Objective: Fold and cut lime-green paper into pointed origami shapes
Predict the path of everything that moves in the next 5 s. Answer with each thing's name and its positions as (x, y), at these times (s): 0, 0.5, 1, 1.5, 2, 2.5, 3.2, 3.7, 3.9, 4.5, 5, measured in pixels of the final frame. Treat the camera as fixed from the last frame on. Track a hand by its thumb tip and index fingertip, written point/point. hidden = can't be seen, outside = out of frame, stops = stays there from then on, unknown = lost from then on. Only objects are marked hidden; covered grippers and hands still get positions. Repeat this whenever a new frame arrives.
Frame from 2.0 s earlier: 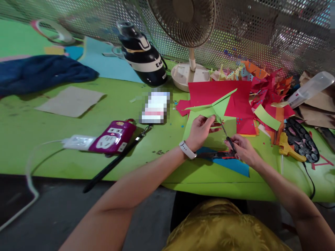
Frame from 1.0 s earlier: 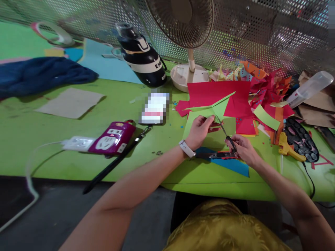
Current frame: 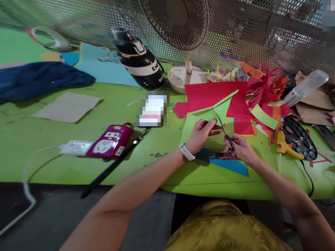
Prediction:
folded lime-green origami paper: (218, 112) (219, 111) (221, 113) (223, 113) (223, 114) (217, 112) (219, 113) (229, 125) (226, 126) (220, 132) (220, 133)
black-handled scissors: (226, 135) (226, 135) (227, 135) (228, 135) (228, 134) (230, 135) (254, 126) stops
left hand: (220, 119)/(216, 125) (220, 120)/(217, 126) (222, 121)/(218, 128) (222, 122)/(217, 128) (222, 122)/(218, 129) (216, 118)/(210, 123) (214, 118)/(210, 126) (223, 125)/(214, 134) (210, 112)/(204, 111) (213, 128)/(216, 127) (214, 130)/(215, 131)
right hand: (221, 140)/(227, 144) (221, 140)/(227, 144) (221, 139)/(229, 142) (222, 139)/(229, 142) (222, 139)/(229, 141) (226, 140)/(232, 141) (257, 127)/(259, 125) (235, 131)/(228, 128) (235, 132)/(228, 130) (228, 134)/(223, 132) (225, 133)/(225, 133)

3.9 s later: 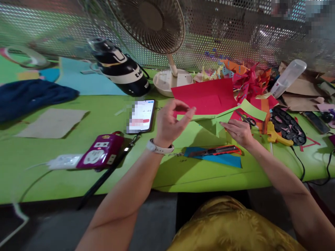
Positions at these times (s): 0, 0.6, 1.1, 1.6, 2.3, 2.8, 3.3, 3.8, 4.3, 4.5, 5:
folded lime-green origami paper: (216, 122) (212, 129) (212, 130) stops
left hand: (195, 110)/(190, 110) (203, 126)/(207, 125) (205, 129)/(207, 129) (204, 128)/(206, 129) (206, 137)/(207, 138) (207, 141)/(210, 136) (213, 145)/(214, 135) (215, 148)/(213, 134) stops
right hand: (224, 127)/(218, 127) (219, 130)/(215, 129) (216, 129)/(217, 130) (215, 130)/(216, 127) (214, 128)/(214, 123) (213, 128)/(213, 124) (212, 129)/(212, 124) (218, 119)/(216, 121) (218, 146)/(214, 134) stops

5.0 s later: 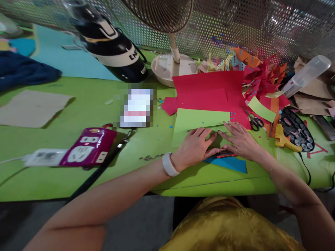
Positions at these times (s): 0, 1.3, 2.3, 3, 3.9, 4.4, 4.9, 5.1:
left hand: (220, 150)/(216, 135) (220, 149)/(216, 133) (218, 150)/(216, 137) (218, 149)/(217, 137) (219, 150)/(217, 137) (217, 132)/(208, 137) (225, 137)/(209, 142) (224, 138)/(208, 143)
right hand: (221, 147)/(218, 132) (222, 146)/(219, 133) (222, 146)/(218, 133) (225, 131)/(229, 134) (227, 133)/(234, 132) (222, 135)/(230, 135) (219, 135)/(229, 135) (219, 135)/(229, 135)

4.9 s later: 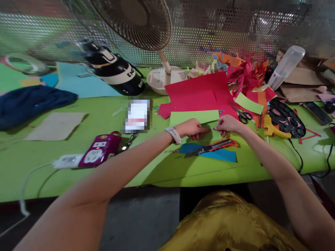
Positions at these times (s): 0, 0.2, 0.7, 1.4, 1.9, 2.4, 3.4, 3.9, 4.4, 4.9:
folded lime-green origami paper: (210, 128) (210, 129) (208, 128) (206, 128) (206, 128) (203, 127) (203, 128) (205, 130) stops
left hand: (215, 132)/(200, 138) (214, 133)/(200, 139) (201, 127)/(206, 123) (199, 124)/(204, 123) (198, 124)/(203, 124) (198, 124)/(203, 123) (197, 127)/(202, 125) (203, 139)/(206, 135) (205, 142)/(205, 133) (204, 145)/(204, 132)
right hand: (211, 131)/(219, 130) (210, 132)/(219, 130) (214, 132)/(220, 132) (210, 134)/(218, 134) (211, 134)/(207, 128) (211, 132)/(205, 129) (205, 131)/(207, 133) (205, 127)/(208, 130) (213, 129)/(208, 130) (217, 131)/(209, 130)

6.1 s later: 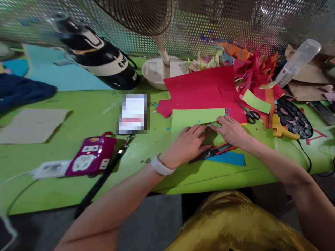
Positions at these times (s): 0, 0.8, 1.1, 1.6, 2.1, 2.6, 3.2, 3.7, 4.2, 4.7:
left hand: (209, 145)/(211, 131) (207, 144)/(209, 133) (207, 144)/(209, 133) (207, 144)/(208, 133) (209, 145)/(209, 134) (210, 147)/(209, 132) (211, 147)/(209, 132) (210, 145)/(209, 133) (206, 146)/(206, 134) (210, 134)/(199, 140)
right hand: (219, 129)/(210, 125) (222, 129)/(212, 128) (223, 130)/(213, 130) (222, 129)/(212, 127) (221, 128)/(211, 126) (223, 131)/(212, 129) (219, 128)/(217, 125) (212, 132)/(218, 136) stops

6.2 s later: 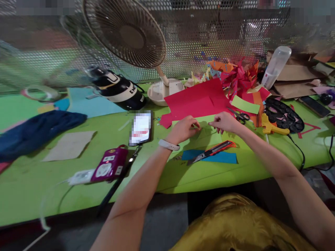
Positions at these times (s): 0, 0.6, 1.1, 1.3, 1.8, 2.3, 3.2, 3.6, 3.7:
folded lime-green origami paper: (205, 126) (205, 115) (206, 114) (206, 115) (207, 115) (206, 117) (206, 119) stops
left hand: (201, 128)/(198, 128) (201, 124)/(200, 124) (205, 121)/(202, 119) (206, 121)/(203, 120) (207, 124)/(204, 120) (207, 126)/(203, 120) (209, 130)/(203, 121) (209, 130)/(203, 123) (210, 131)/(204, 126)
right hand: (208, 125)/(215, 129) (199, 122)/(205, 121) (203, 123)/(206, 121) (204, 118)/(209, 122) (204, 120)/(206, 119) (203, 124)/(206, 119) (204, 127)/(206, 124) (202, 123)/(207, 124) (201, 125)/(207, 125)

